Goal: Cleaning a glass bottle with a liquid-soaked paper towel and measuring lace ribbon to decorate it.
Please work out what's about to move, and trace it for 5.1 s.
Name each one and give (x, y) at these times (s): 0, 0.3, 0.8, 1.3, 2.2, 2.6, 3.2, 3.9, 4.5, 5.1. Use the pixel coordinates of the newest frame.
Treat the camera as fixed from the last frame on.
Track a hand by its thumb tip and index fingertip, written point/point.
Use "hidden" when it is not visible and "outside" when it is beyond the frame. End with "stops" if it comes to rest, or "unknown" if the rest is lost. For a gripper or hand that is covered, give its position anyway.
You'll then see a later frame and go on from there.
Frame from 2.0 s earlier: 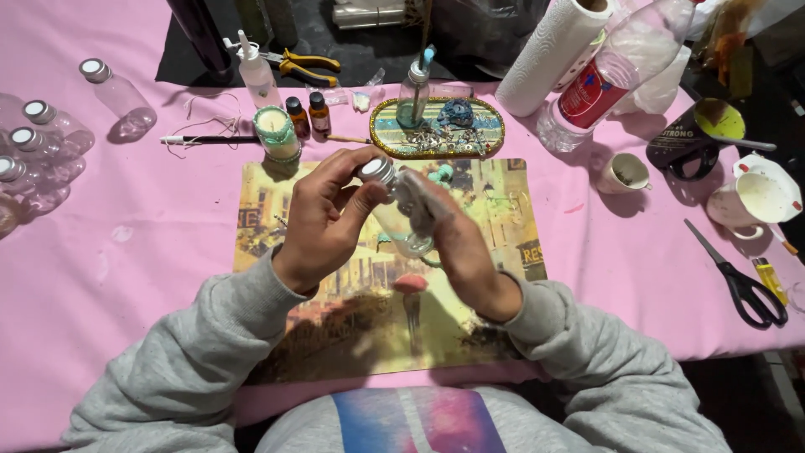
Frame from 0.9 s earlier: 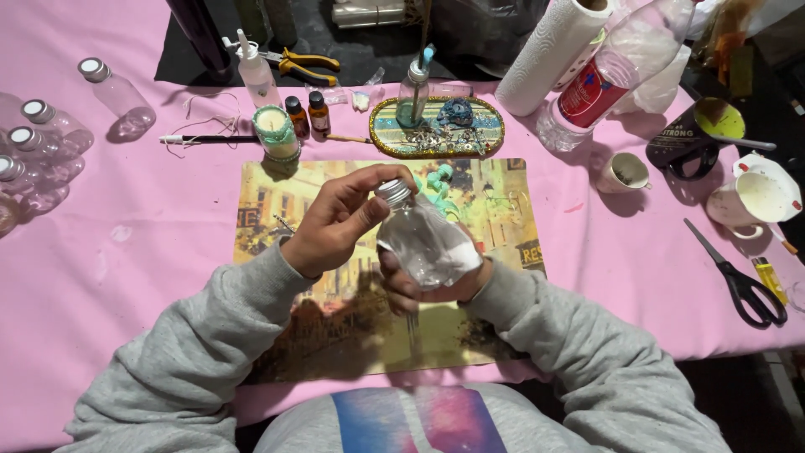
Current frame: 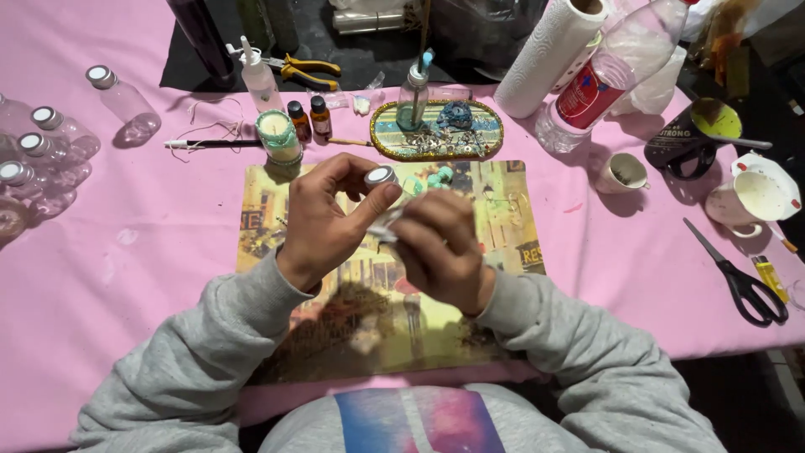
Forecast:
clear glass bottle with silver cap: (390, 201) (392, 206) (385, 196) (394, 218) (382, 176) (405, 201) (405, 197) (394, 198) (375, 198) (379, 201)
crumpled white paper towel: (385, 229) (381, 257) (364, 248) (416, 217) (490, 221) (433, 230) (465, 195) (451, 221) (538, 213) (546, 219)
left hand: (394, 189)/(382, 180) (384, 179)/(377, 176) (382, 178)/(373, 175) (388, 185)/(381, 171) (375, 163)/(367, 136) (395, 201)/(393, 161) (389, 194)/(384, 151) (368, 168)/(370, 143) (377, 187)/(383, 158) (379, 203)/(387, 157)
right hand: (394, 241)/(402, 226) (397, 269)/(386, 260) (384, 252)/(369, 227) (432, 219)/(413, 191) (502, 217)/(494, 201) (443, 214)/(427, 199) (473, 204)/(471, 180) (489, 242)/(461, 217) (550, 202)/(551, 194) (462, 243)/(451, 218)

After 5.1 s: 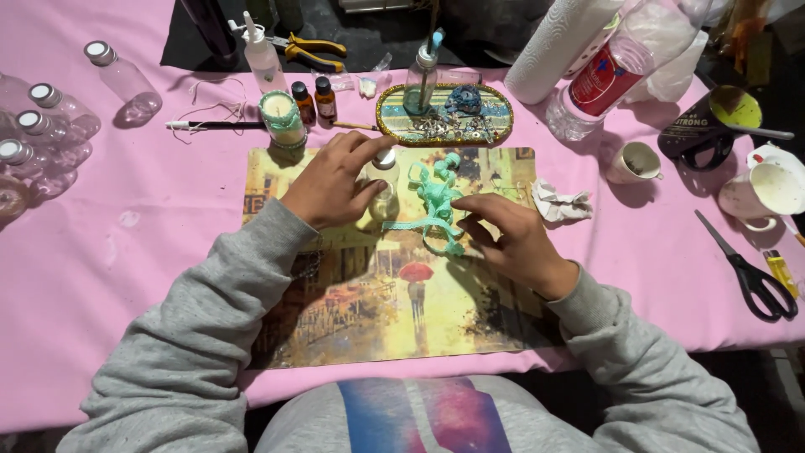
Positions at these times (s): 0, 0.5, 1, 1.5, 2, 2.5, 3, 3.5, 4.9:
mint green lace ribbon: (436, 201) (436, 201) (436, 201) (429, 198) (435, 208) (429, 210) (426, 220) (431, 209) (432, 216)
left hand: (383, 187)/(392, 139) (408, 274)/(407, 264) (400, 306)/(402, 291) (249, 51)/(241, 46) (437, 227)/(437, 186) (398, 203)/(399, 202) (386, 200)/(385, 196) (374, 191)/(373, 183) (371, 177)/(367, 168)
right hand: (467, 228)/(457, 203) (472, 306)/(446, 283) (442, 342)/(432, 307) (422, 245)/(430, 217) (450, 207)/(448, 197) (430, 189)/(422, 183) (406, 195)/(402, 189) (412, 187)/(411, 179) (398, 173)/(405, 169)

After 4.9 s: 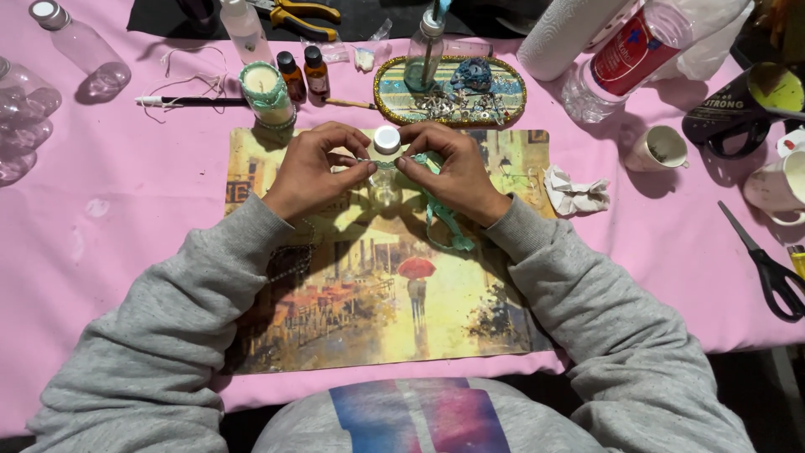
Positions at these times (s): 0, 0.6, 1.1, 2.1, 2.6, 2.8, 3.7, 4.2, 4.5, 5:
clear glass bottle with silver cap: (386, 171) (386, 171) (391, 173) (419, 204) (421, 209) (425, 216) (425, 216) (425, 207) (423, 195) (414, 190)
left hand: (372, 167)/(368, 157) (370, 171)/(362, 161) (370, 171)/(363, 145) (394, 204)/(396, 169) (390, 202)/(396, 171) (389, 207)/(395, 173) (391, 199)/(396, 184) (390, 193)/(383, 183) (385, 187)/(390, 174) (412, 221)/(387, 165)
right hand: (401, 163)/(409, 159) (403, 169)/(407, 159) (406, 166)/(410, 153) (443, 193)/(447, 183) (445, 201)/(449, 187) (444, 208)/(448, 190) (444, 211)/(426, 166) (446, 204)/(423, 166) (441, 198)/(423, 153) (427, 208)/(423, 157)

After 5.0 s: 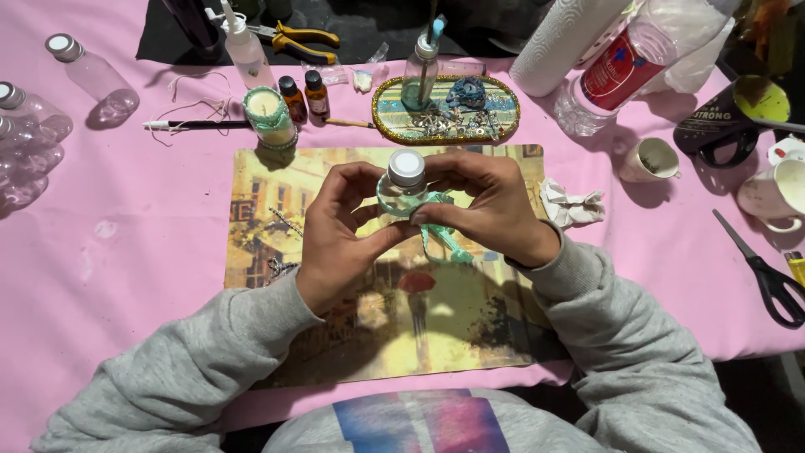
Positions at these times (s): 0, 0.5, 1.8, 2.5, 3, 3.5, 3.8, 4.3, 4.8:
clear glass bottle with silver cap: (404, 195) (395, 191) (383, 235) stops
mint green lace ribbon: (436, 226) (445, 207) (435, 241) (440, 250) (441, 248) (443, 252) (443, 254) (447, 228) (445, 222)
left hand: (408, 227)/(383, 172) (393, 215)/(387, 162) (396, 256)/(416, 221) (392, 250)/(414, 216) (387, 245)/(413, 211) (386, 250)/(412, 220) (386, 249)/(414, 221) (382, 250)/(413, 214) (382, 247)/(413, 212)
right hand: (423, 213)/(418, 164) (443, 204)/(441, 193) (433, 239)/(430, 225) (422, 235)/(422, 219) (427, 231)/(429, 215) (424, 231)/(428, 216) (423, 232)/(426, 215) (425, 233)/(431, 226) (427, 232)/(427, 226)

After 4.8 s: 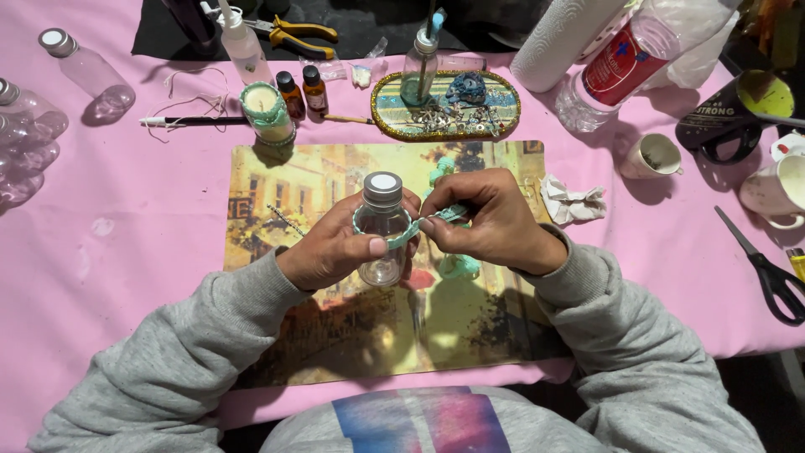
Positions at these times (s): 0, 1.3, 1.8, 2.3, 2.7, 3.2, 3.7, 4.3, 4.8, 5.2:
clear glass bottle with silver cap: (382, 229) (343, 179) stops
mint green lace ribbon: (445, 220) (444, 216) (439, 221) (439, 221) (445, 248) (449, 250) (449, 251) (433, 241) (422, 239) (427, 249)
left hand: (381, 245)/(413, 210) (384, 198)/(334, 121) (411, 240)/(412, 230) (404, 234)/(403, 230) (406, 230)/(407, 228) (410, 233)/(411, 233) (410, 231)/(405, 230) (406, 223)/(405, 210) (407, 226)/(402, 219) (415, 230)/(409, 223)
right hand: (427, 230)/(427, 224) (434, 216)/(435, 212) (428, 230)/(425, 226) (423, 230)/(421, 226) (424, 221)/(421, 222) (424, 224)/(420, 219) (419, 226)/(418, 218) (414, 219)/(422, 193) (416, 224)/(414, 213) (426, 220)/(423, 218)

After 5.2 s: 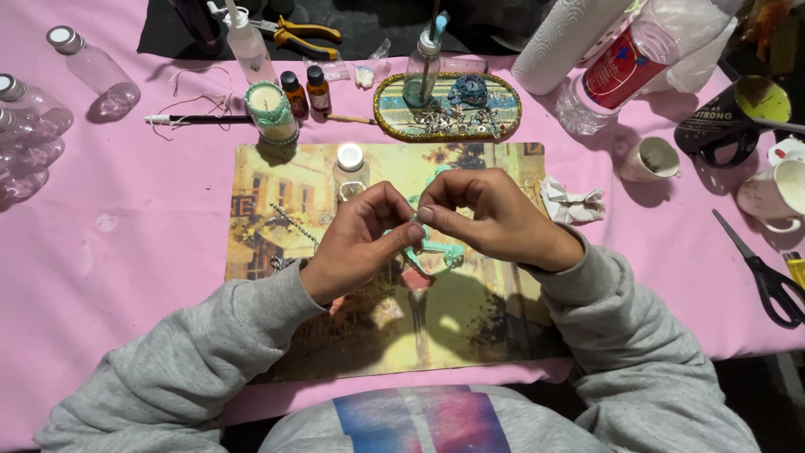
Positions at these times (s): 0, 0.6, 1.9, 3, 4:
mint green lace ribbon: (429, 249) (435, 225) (445, 266) (438, 270) (432, 267)
left hand: (417, 230)/(411, 223) (425, 267)/(424, 231) (442, 286)/(440, 234) (428, 255)/(431, 251) (418, 242)/(419, 240)
right hand: (428, 220)/(425, 218) (562, 147)/(560, 144) (494, 208)/(490, 197) (499, 149)/(505, 145) (523, 123)/(533, 126)

